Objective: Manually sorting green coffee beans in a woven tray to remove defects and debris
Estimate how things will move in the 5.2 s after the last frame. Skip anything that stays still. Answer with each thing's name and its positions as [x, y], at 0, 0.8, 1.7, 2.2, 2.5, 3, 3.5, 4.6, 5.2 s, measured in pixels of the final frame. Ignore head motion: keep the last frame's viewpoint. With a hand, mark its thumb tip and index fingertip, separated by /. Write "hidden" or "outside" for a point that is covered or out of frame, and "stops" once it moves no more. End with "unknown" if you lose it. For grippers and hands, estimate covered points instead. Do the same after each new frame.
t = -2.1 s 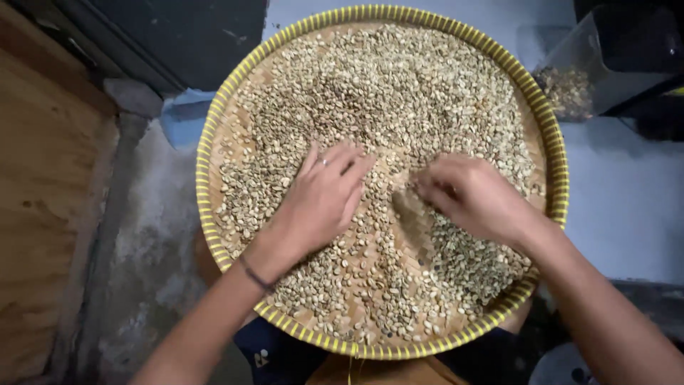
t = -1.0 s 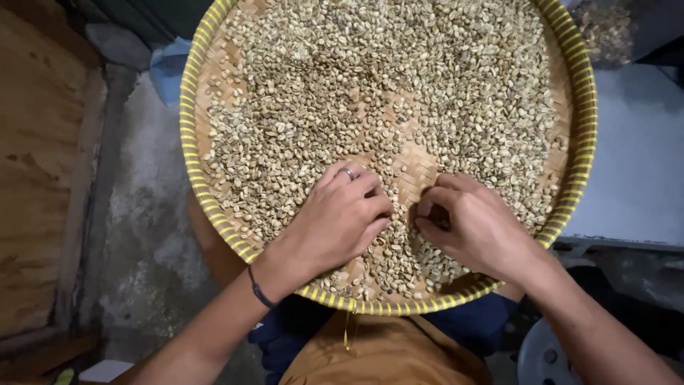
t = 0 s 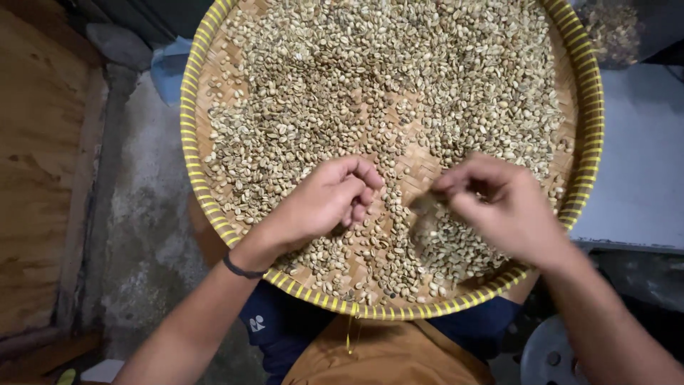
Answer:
small handful of defective coffee beans: hidden hidden hidden hidden hidden hidden hidden [415, 138] [505, 75]
left hand: [360, 183]/[379, 189] [390, 235]/[385, 236] [362, 220]/[376, 223] [377, 238]/[376, 240] [376, 224]/[375, 238] [360, 176]/[366, 185] [348, 177]/[358, 172] [383, 80]/[411, 96] [444, 96]/[435, 66]
right hand: [448, 201]/[440, 195] [462, 219]/[485, 243] [452, 247]/[448, 238] [448, 213]/[450, 213] [429, 207]/[415, 221] [404, 227]/[402, 224] [451, 179]/[434, 180] [437, 101]/[398, 125] [485, 76]/[473, 57]

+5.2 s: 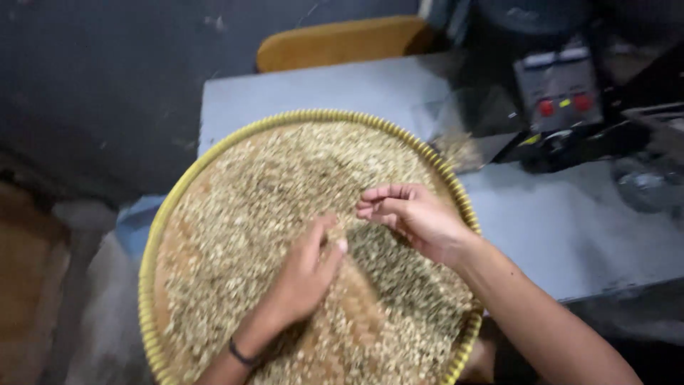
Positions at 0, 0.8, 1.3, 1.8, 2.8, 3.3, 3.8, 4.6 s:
left hand: [343, 240]/[337, 214] [407, 261]/[413, 222] [399, 337]/[377, 363] [359, 295]/[375, 281] [452, 276]/[439, 246] [346, 236]/[358, 203] [312, 243]/[329, 212] [290, 250]/[302, 227]
right hand: [373, 214]/[362, 201] [478, 125]/[468, 111] [450, 340]/[448, 356] [385, 257]/[363, 259] [469, 212]/[459, 206] [415, 223]/[424, 190] [345, 223]/[358, 178] [340, 232]/[320, 207]

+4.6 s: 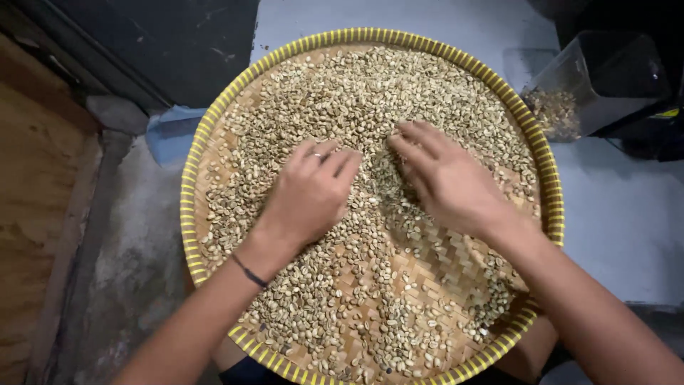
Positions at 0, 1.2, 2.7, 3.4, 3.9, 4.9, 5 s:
left hand: [343, 181]/[361, 159] [374, 216]/[365, 168] [389, 240]/[382, 204] [334, 172]/[351, 170] [349, 167]/[349, 163] [360, 167]/[353, 167] [355, 158]/[355, 164]
right hand: [405, 172]/[386, 140] [401, 206]/[396, 160] [426, 223]/[416, 204] [392, 214]/[393, 204] [398, 221]/[399, 211] [408, 229]/[410, 216] [407, 231]/[412, 216]

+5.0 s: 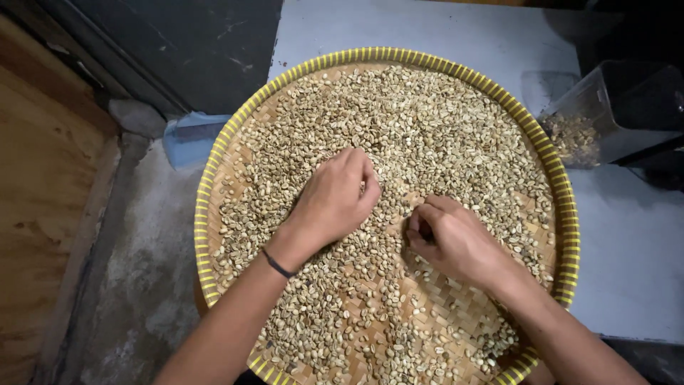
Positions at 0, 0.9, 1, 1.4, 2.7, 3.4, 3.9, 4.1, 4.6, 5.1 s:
left hand: [370, 181]/[370, 187] [372, 194]/[377, 194] [371, 193]/[374, 193] [371, 194]/[371, 198] [349, 171]/[357, 169] [340, 175]/[352, 181] [339, 196]/[348, 197] [331, 199]/[341, 196] [343, 206]/[357, 198] [335, 195]/[350, 179]
right hand: [418, 254]/[424, 238] [423, 181]/[411, 171] [424, 187]/[409, 179] [415, 197]/[404, 188] [379, 215]/[370, 209] [372, 209]/[365, 205] [392, 206]/[384, 201] [392, 210]/[380, 201] [379, 211]/[366, 204] [377, 220]/[373, 214]

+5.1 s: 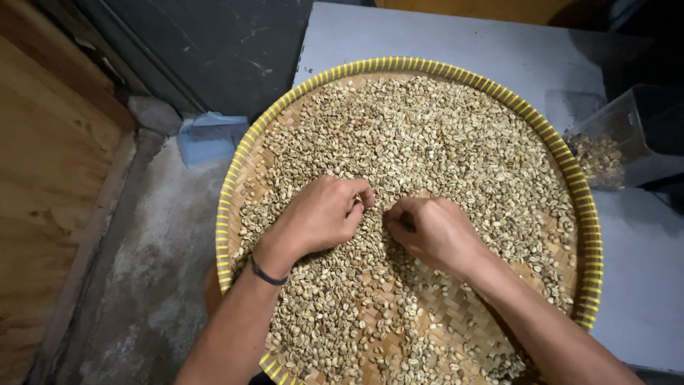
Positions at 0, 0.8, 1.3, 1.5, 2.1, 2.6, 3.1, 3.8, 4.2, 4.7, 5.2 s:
left hand: [356, 204]/[371, 189] [375, 222]/[383, 216] [379, 231]/[389, 225] [381, 237]/[385, 231] [384, 238]/[387, 229] [394, 238]/[391, 238] [383, 228]/[383, 233] [381, 202]/[385, 195] [373, 204]/[383, 197] [370, 210]/[375, 202] [380, 198]/[376, 201]
right hand: [396, 231]/[392, 225] [398, 233]/[392, 226] [402, 240]/[398, 230] [401, 240]/[399, 233] [404, 253]/[408, 239] [437, 210]/[427, 208] [421, 219]/[409, 206] [404, 227]/[411, 224] [445, 181]/[442, 189] [396, 215]/[388, 202] [413, 208]/[400, 197]

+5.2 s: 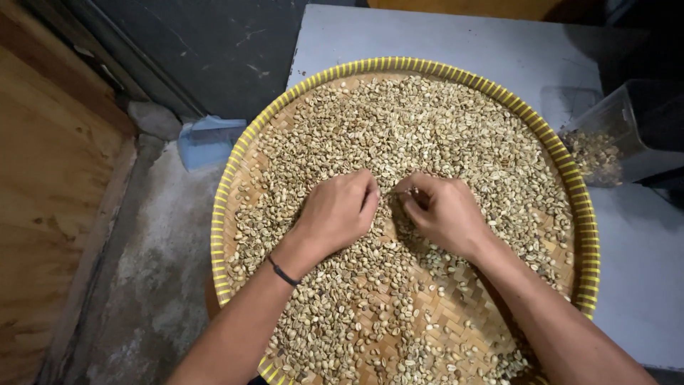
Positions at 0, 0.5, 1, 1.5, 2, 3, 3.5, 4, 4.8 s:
left hand: [373, 198]/[370, 201] [350, 167]/[362, 178] [353, 213]/[362, 212] [357, 215]/[360, 215] [348, 179]/[351, 199] [350, 206]/[361, 206] [352, 214]/[360, 211] [366, 227]/[367, 222] [351, 191]/[350, 191]
right hand: [407, 208]/[394, 197] [387, 220]/[374, 216] [400, 213]/[401, 205] [397, 227]/[387, 227] [378, 236]/[371, 229] [396, 202]/[382, 187] [393, 211]/[389, 202] [403, 213]/[392, 203] [386, 229]/[378, 219]

